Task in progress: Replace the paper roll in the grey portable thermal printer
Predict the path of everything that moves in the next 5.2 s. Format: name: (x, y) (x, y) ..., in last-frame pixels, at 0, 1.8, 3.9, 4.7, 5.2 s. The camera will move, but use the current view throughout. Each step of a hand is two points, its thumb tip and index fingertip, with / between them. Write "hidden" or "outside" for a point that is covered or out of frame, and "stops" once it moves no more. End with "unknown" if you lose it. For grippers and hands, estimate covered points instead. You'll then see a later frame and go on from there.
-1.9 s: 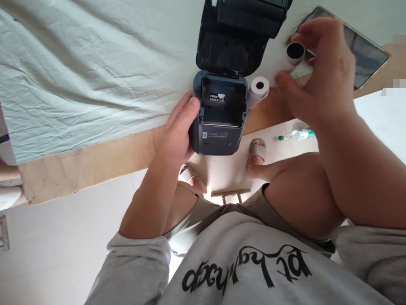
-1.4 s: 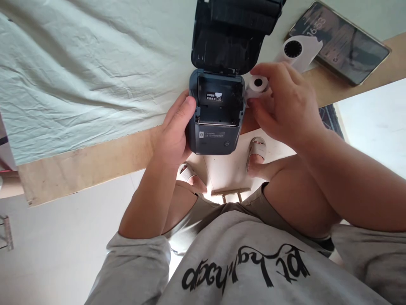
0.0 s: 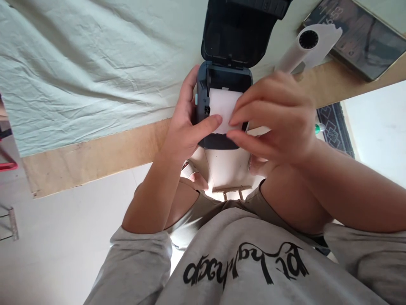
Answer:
thin paper roll with wide black core: (298, 51) (298, 51) (298, 51) (298, 51) (300, 59)
thick paper roll with narrow core: (225, 107) (222, 125) (284, 89) (267, 82) (267, 82)
left hand: (222, 117)/(209, 68) (192, 85)/(209, 97) (200, 84)/(220, 92) stops
right hand: (238, 129)/(240, 120) (241, 123)/(240, 64) (269, 106)/(271, 86) (288, 75)/(306, 18) (296, 83)/(289, 52)

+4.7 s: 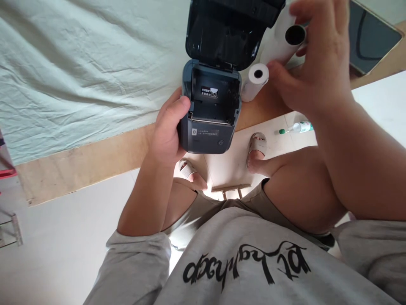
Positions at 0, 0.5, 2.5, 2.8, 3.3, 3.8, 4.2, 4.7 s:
thin paper roll with wide black core: (285, 44) (284, 57) (259, 77) (227, 78) (217, 85) (218, 83) (209, 106) (211, 109)
left hand: (183, 90)/(203, 93) (184, 87)/(204, 96) (194, 94)/(203, 90) (194, 96)/(202, 87) (194, 94)/(207, 92) (193, 95)/(209, 92) (202, 116)/(193, 71) (207, 127)/(195, 71)
right hand: (276, 72)/(291, 12) (285, 81)/(275, 48) (257, 110)/(264, 43) (236, 99)/(235, 77) (233, 91)/(229, 86) (226, 90)/(230, 88) (217, 134)/(222, 120) (266, 92)/(253, 65)

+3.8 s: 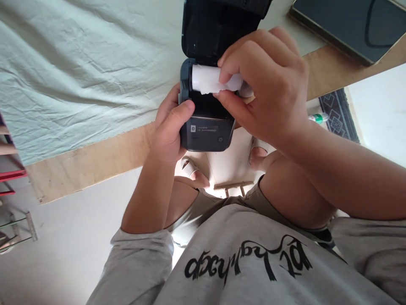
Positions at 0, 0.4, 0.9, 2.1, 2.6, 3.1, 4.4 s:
thin paper roll with wide black core: (214, 79) (207, 102) (210, 105) (208, 124) (206, 120) (205, 124) (212, 99)
left hand: (190, 92)/(207, 89) (199, 113)/(190, 68) (206, 124)/(192, 68) (197, 97)/(199, 80) (163, 78)/(198, 83) (157, 78)/(190, 91) (179, 86)/(198, 78)
right hand: (224, 87)/(228, 84) (215, 132)/(220, 118) (264, 87)/(251, 59) (219, 108)/(248, 126) (225, 110)/(244, 127) (222, 124)/(248, 127) (232, 88)/(226, 78)

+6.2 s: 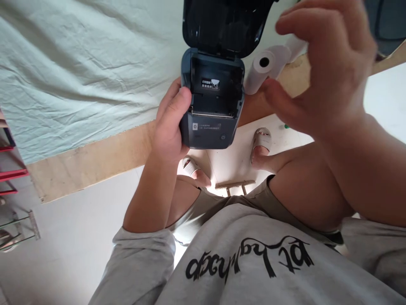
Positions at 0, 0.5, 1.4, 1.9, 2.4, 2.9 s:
thick paper roll with narrow core: (260, 69) (262, 79) (276, 56) (223, 68) (211, 99) (217, 108)
right hand: (269, 91)/(277, 32) (258, 99)/(269, 51) (276, 81)/(279, 32) (227, 89)/(230, 63) (223, 121)/(225, 117) (267, 75)/outside

